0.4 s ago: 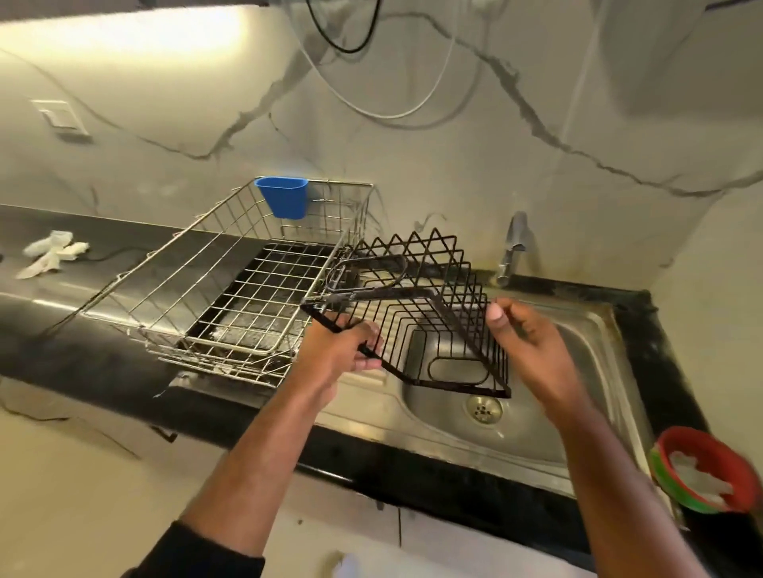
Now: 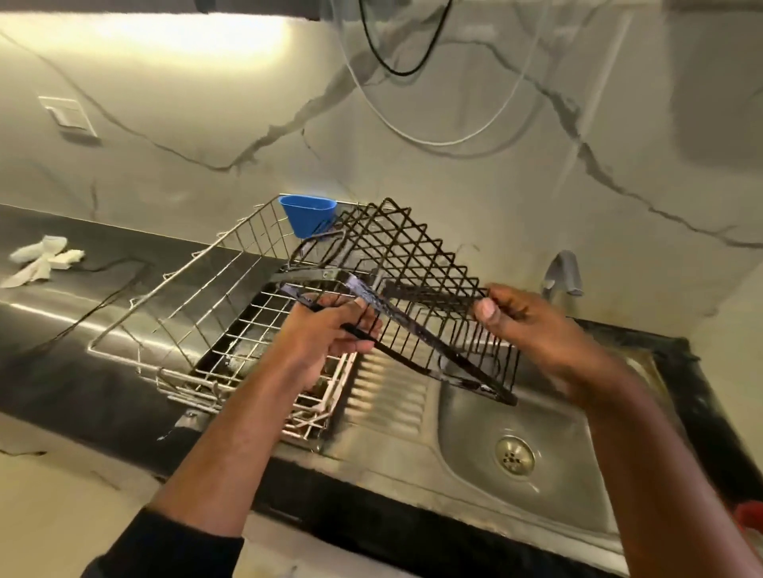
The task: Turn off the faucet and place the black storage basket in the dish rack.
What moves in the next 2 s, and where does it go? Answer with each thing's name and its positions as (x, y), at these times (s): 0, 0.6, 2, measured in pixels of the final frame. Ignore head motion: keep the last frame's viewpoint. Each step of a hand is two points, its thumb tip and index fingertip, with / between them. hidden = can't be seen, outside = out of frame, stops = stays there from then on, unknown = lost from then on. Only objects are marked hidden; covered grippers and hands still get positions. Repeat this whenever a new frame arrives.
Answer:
black wire storage basket: (403, 296) (281, 206) (303, 261)
left hand: (355, 310)/(360, 310) (186, 181)/(214, 188) (285, 251)/(282, 246)
right hand: (475, 303)/(462, 304) (290, 216)/(324, 215) (316, 275)/(336, 260)

